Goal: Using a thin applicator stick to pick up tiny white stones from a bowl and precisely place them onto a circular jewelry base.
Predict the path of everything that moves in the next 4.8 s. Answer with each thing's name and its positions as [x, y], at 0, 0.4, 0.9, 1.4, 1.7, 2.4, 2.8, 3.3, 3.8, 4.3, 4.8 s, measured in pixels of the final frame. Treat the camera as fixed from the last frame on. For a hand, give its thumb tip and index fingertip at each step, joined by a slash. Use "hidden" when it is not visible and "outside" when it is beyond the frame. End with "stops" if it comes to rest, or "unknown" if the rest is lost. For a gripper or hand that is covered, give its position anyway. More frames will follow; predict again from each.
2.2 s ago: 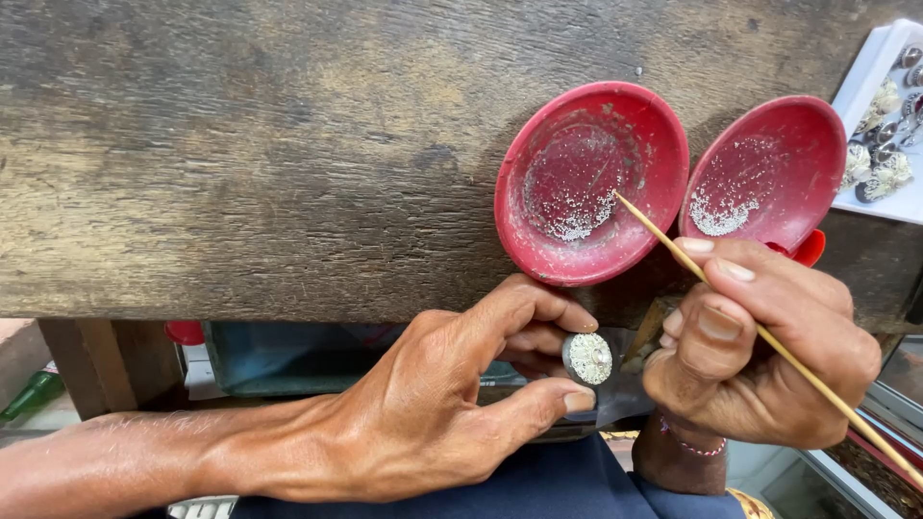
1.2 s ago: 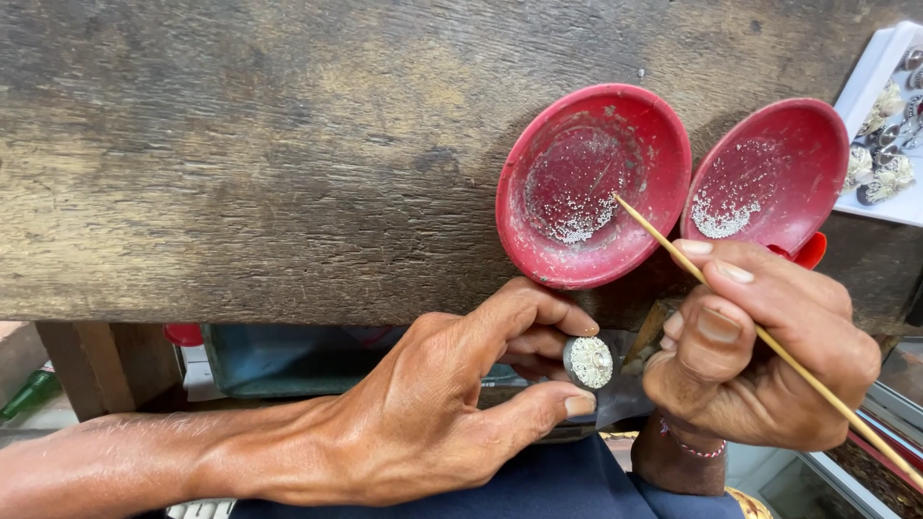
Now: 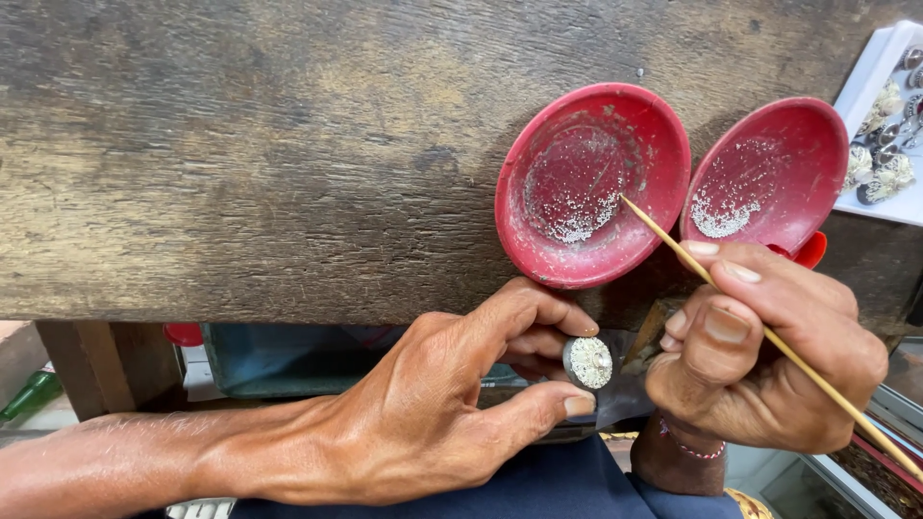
thin wooden applicator stick: [772, 336] [774, 337] [772, 343] [765, 360] [764, 366] [750, 367] [746, 366] [745, 364] [749, 363] [764, 361] [837, 376]
left hand: [581, 404]/[588, 333] [579, 404]/[589, 335] [580, 407]/[586, 334] [578, 407]/[584, 334] [578, 410]/[583, 336] [578, 412]/[584, 336] [576, 408]/[584, 337] [577, 408]/[585, 340] [577, 410]/[583, 340] [581, 416]/[587, 340] [589, 412]/[605, 341]
right hand: [742, 296]/[734, 275] [743, 300]/[731, 276] [743, 316]/[745, 292] [727, 325]/[723, 291] [719, 320]/[713, 293] [702, 325]/[710, 298] [702, 324]/[707, 296] [701, 320]/[697, 292] [705, 320]/[697, 290] [720, 325]/[706, 290] [849, 385]/[812, 353]

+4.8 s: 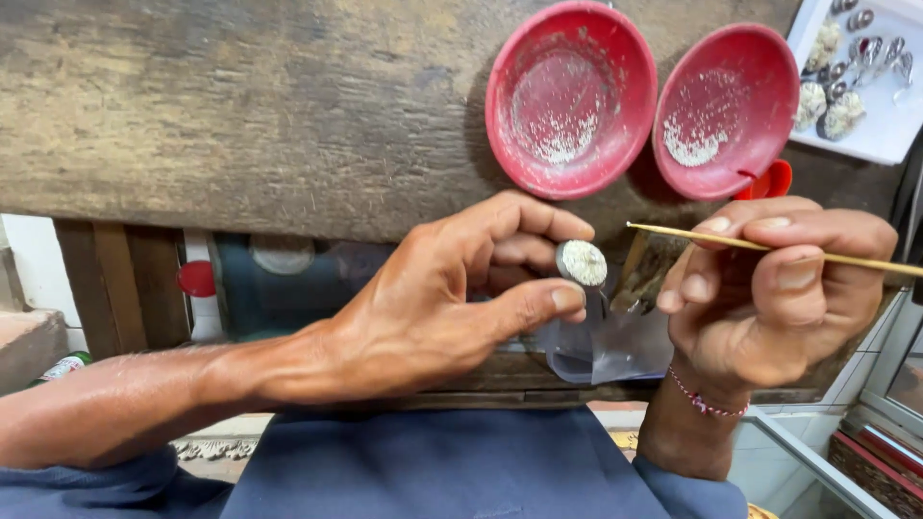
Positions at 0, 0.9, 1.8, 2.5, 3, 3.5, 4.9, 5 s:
thin wooden applicator stick: [793, 251] [759, 285] [762, 285] [762, 269] [762, 263] [762, 273] [768, 294] [768, 294]
left hand: [571, 296]/[586, 241] [573, 296]/[577, 245] [572, 297]/[577, 246] [572, 302]/[582, 250] [575, 304]/[584, 252] [576, 305]/[585, 252] [584, 306]/[600, 258] [581, 306]/[598, 257]
right hand: [802, 249]/[773, 240] [747, 275]/[725, 264] [755, 275]/[725, 266] [769, 257]/[726, 255] [776, 257]/[728, 254] [780, 263]/[733, 260] [759, 291]/[748, 274] [760, 289]/[746, 276]

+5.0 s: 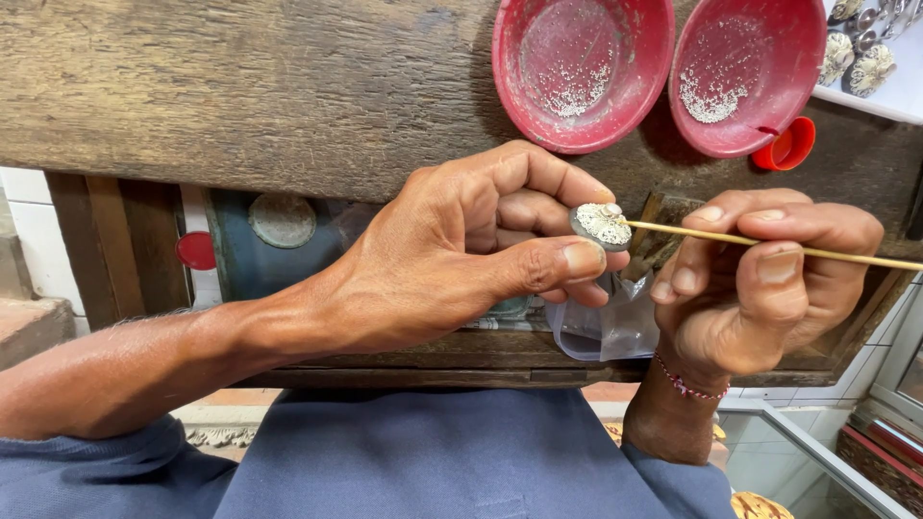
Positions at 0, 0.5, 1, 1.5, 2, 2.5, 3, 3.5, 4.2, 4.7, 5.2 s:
thin wooden applicator stick: [790, 248] [778, 255] [769, 256] [773, 260] [767, 257] [769, 258] [765, 258] [765, 258] [764, 256] [767, 257] [775, 255]
left hand: [592, 256]/[609, 210] [590, 264]/[585, 213] [592, 269]/[579, 215] [593, 267]/[583, 215] [590, 265]/[586, 211] [591, 265]/[587, 212] [592, 266]/[588, 212] [593, 267]/[588, 212] [590, 262]/[595, 209] [589, 266]/[601, 207] [587, 258]/[604, 206]
right hand: [783, 241]/[766, 232] [785, 250]/[763, 236] [767, 249]/[744, 237] [775, 257]/[755, 242] [772, 250]/[747, 238] [770, 249]/[749, 242] [764, 247]/[747, 241] [769, 247]/[749, 240] [764, 245]/[744, 238] [775, 246]/[752, 239] [787, 243]/[758, 240]

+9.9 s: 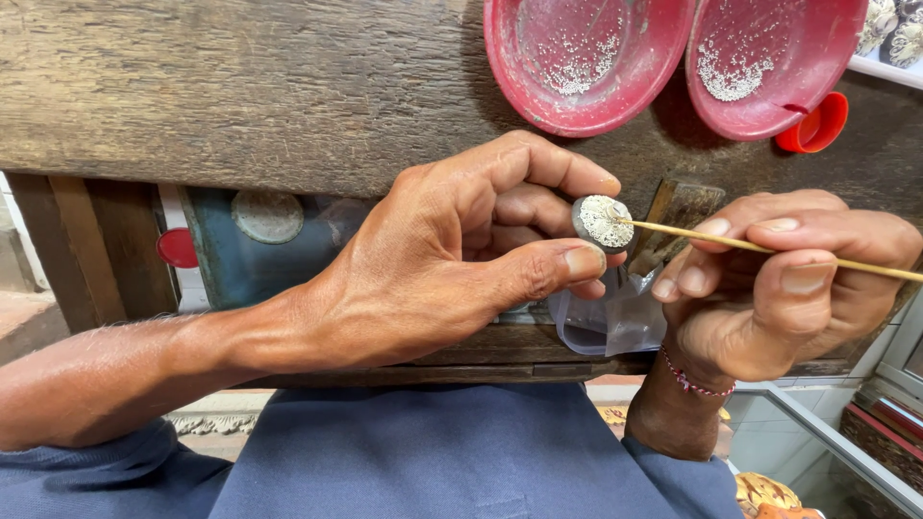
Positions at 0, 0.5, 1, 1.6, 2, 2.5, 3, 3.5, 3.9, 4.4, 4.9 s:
thin wooden applicator stick: [793, 255] [792, 256] [792, 255] [789, 255] [788, 256] [795, 256] [811, 260] stops
right hand: [818, 248]/[784, 237] [813, 248]/[780, 237] [809, 250]/[783, 236] [816, 250]/[783, 235] [812, 252]/[782, 237] [818, 250]/[784, 239] [806, 249]/[782, 240] [805, 251]/[778, 240] [800, 249]/[770, 237] [799, 245]/[768, 234] [812, 250]/[778, 237]

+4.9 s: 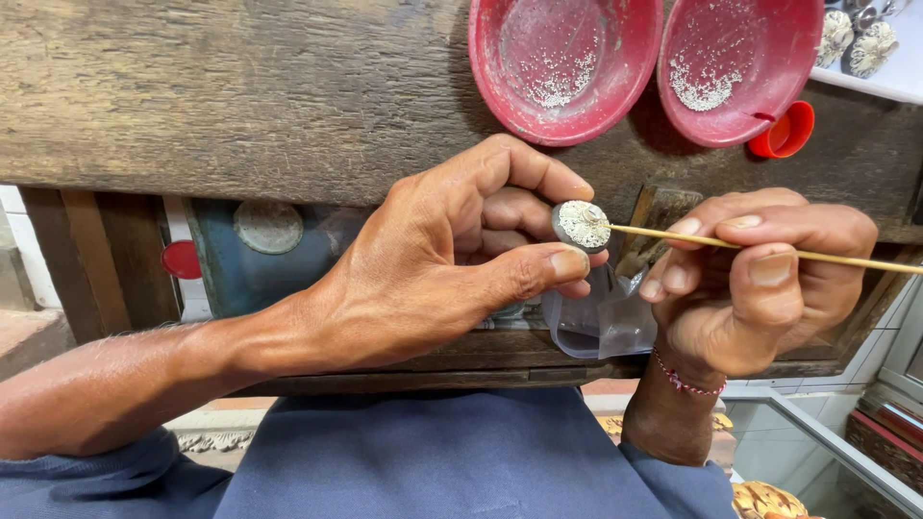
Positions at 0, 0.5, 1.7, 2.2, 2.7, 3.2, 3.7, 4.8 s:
left hand: [578, 264]/[582, 207] [577, 262]/[581, 209] [580, 272]/[572, 215] [582, 270]/[571, 216] [583, 272]/[565, 220] [587, 272]/[566, 218] [586, 272]/[567, 219] [576, 279]/[585, 198]

